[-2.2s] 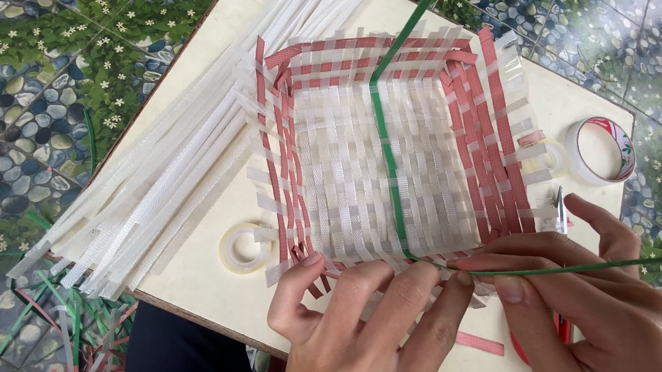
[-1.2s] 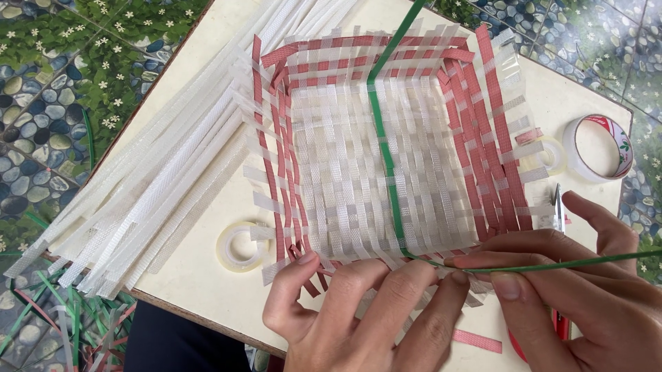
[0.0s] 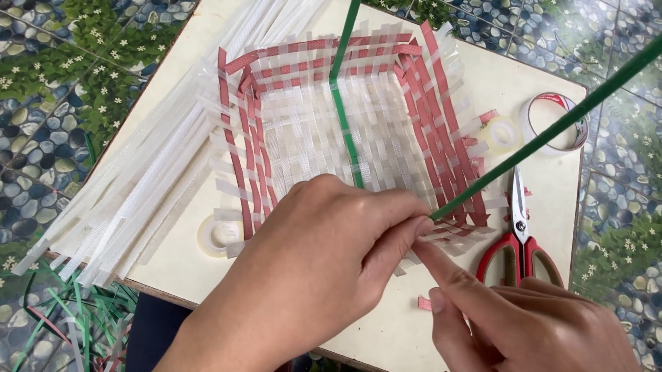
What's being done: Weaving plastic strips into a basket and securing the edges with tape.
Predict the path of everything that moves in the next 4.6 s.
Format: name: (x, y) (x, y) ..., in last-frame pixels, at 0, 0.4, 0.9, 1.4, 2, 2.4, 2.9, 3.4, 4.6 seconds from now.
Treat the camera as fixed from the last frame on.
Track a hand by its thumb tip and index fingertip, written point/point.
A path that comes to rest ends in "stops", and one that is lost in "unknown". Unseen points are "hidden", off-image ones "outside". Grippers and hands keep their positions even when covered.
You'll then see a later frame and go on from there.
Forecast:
left hand: (414, 223)/(409, 247) (411, 222)/(410, 236) (414, 225)/(410, 239) (413, 228)/(415, 242) (415, 230)/(412, 243) (418, 233)/(422, 237) (415, 230)/(401, 253) (416, 228)/(413, 245) (414, 227)/(402, 247)
right hand: (448, 303)/(412, 245) (432, 304)/(408, 246) (435, 306)/(410, 250) (434, 308)/(410, 247) (440, 305)/(409, 256) (440, 303)/(418, 251) (446, 295)/(428, 239) (435, 307)/(422, 243) (442, 297)/(422, 238)

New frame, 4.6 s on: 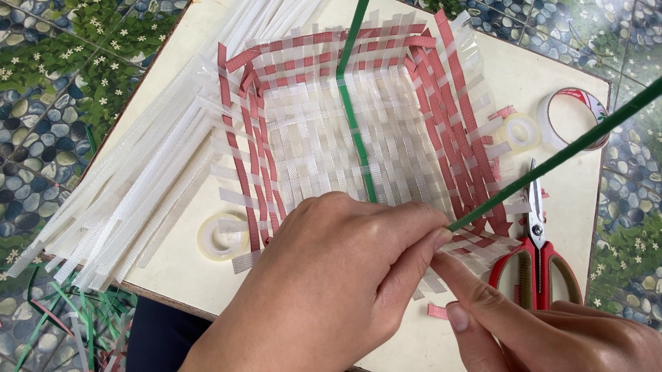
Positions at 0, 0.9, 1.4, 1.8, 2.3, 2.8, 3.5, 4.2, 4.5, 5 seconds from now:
red and white woven basket: (356, 141) (360, 142) (372, 139) (377, 139) (393, 136) (390, 134) (376, 131) stops
long green plastic strip: (452, 227) (443, 231) (439, 229) (439, 227) (440, 233) (439, 236) (432, 238) stops
left hand: (430, 239)/(417, 260) (425, 249)/(458, 232) (403, 246)/(394, 247) (388, 235)/(394, 262) (421, 240)/(411, 249) (419, 244)/(400, 255) (414, 244)/(397, 249) (409, 248)/(398, 251) (417, 246)/(403, 253) (417, 247)/(403, 254)
right hand: (456, 309)/(435, 246) (480, 232)/(470, 227) (443, 253)/(433, 251) (428, 239)/(421, 234) (456, 253)/(428, 249) (456, 249)/(444, 252) (445, 253)/(433, 243) (441, 254)/(433, 246) (441, 256)/(432, 251) (456, 256)/(433, 252)

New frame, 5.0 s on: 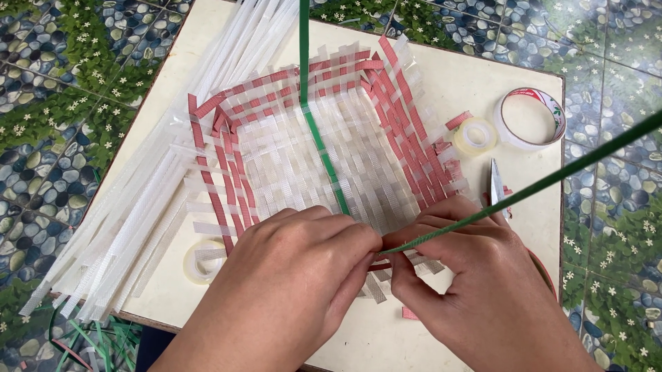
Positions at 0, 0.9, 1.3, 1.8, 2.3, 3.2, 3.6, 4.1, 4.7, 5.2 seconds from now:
red and white woven basket: (322, 158) (322, 158) (322, 158) (331, 179) (336, 188) stops
long green plastic strip: (383, 252) (384, 250) (380, 245) (386, 277) (393, 279) (387, 278) (384, 279) (383, 286) stops
left hand: (366, 258)/(353, 266) (365, 261)/(354, 266) (364, 252)/(356, 253) (373, 294)/(371, 293) (379, 279)/(364, 305) (370, 275)/(364, 294) (368, 281)/(366, 297) (359, 287)/(361, 306) (362, 288)/(357, 313) (339, 311)/(354, 315)
right hand: (406, 263)/(386, 261) (388, 257)/(385, 255) (396, 251)/(384, 253) (388, 262)/(387, 277) (392, 264)/(377, 271) (393, 266)/(376, 276) (393, 264)/(373, 274) (392, 267)/(372, 274) (391, 267)/(374, 269) (395, 266)/(380, 275)

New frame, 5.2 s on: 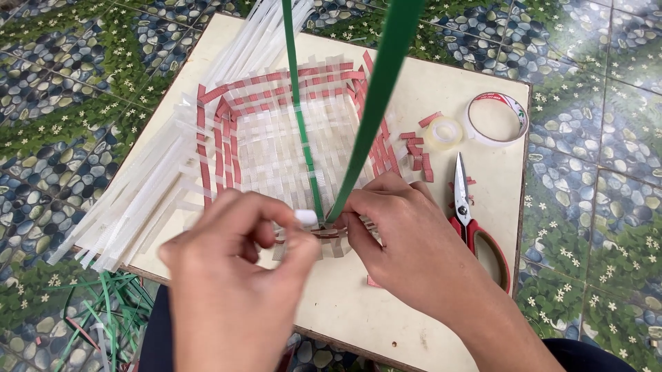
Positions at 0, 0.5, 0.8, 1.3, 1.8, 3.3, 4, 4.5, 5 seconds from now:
red and white woven basket: (298, 151) (280, 149) (265, 149) (244, 150) (257, 151) (264, 136) (284, 132) stops
long green plastic strip: (329, 221) (304, 220) (289, 219) (267, 215) (289, 216) (312, 193) (318, 187) stops
small white tape backing piece: (305, 217) (289, 227) hidden hidden hidden hidden hidden hidden hidden
left hand: (292, 238)/(301, 238) (278, 247)/(277, 244) (284, 245)/(280, 244) (274, 290)/(280, 303) (297, 242)/(286, 237) (266, 218)/(280, 229) (321, 261)/(297, 223) (318, 250)/(296, 237) (309, 232)/(301, 242)
right hand: (350, 220)/(340, 230) (325, 227)/(313, 226) (326, 235)/(319, 224) (348, 318)/(343, 276) (371, 240)/(359, 249) (336, 210)/(311, 201) (340, 200)/(311, 201) (340, 199)/(309, 200) (336, 192)/(312, 198)

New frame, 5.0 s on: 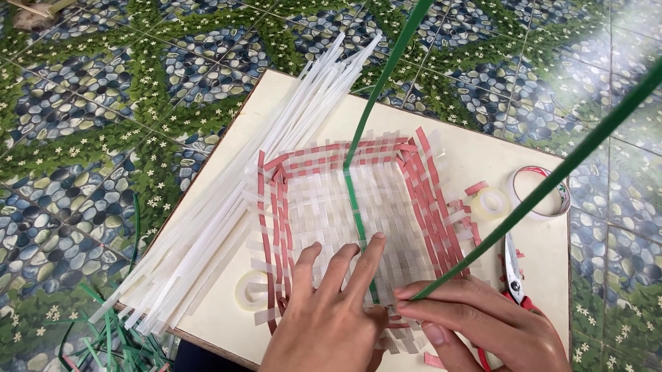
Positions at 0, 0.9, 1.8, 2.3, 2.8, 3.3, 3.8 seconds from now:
red and white woven basket: (358, 229) (356, 234) (361, 235) (357, 250) (354, 246) (360, 247) (314, 221)
long green plastic strip: (408, 302) (407, 292) (409, 295) (389, 331) (390, 333) (385, 323) (319, 273)
left hand: (373, 327)/(362, 335) outside/(367, 323) (376, 348)/(373, 334) outside/(359, 366) outside/(368, 343) outside/(372, 364) (309, 307)/(327, 319)
right hand: (429, 311)/(401, 312) (426, 315)/(397, 300) (426, 320)/(398, 307) (421, 329)/(392, 315) (422, 336)/(393, 322) (493, 322)/(466, 305) (417, 341)/(395, 270)

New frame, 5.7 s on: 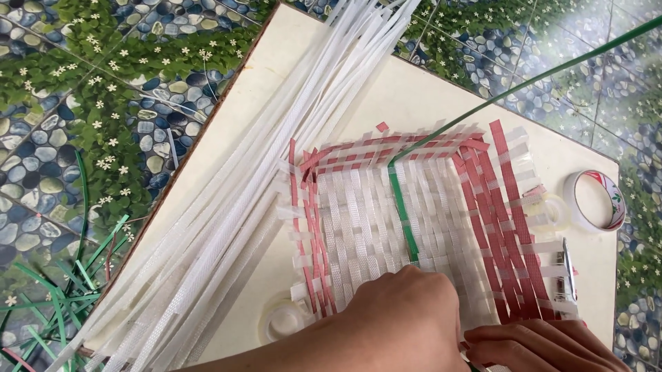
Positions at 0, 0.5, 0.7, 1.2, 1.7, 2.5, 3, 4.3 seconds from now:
red and white woven basket: (412, 240) (410, 240) (410, 238) (414, 240) (414, 239) (432, 270) outside outside
long green plastic strip: (415, 258) (410, 251) (410, 249) (413, 251) (415, 250) (452, 342) (451, 371) (497, 363)
left hand: (450, 370)/(438, 354) outside/(429, 324) outside/(418, 318) (458, 365)/(444, 308) (449, 371)/(441, 310) outside outside outside
right hand: (479, 364)/(462, 360) (513, 365)/(488, 362) (520, 364)/(502, 350) (514, 352)/(491, 359) (503, 363)/(486, 359) outside/(468, 337) outside/(517, 366) outside

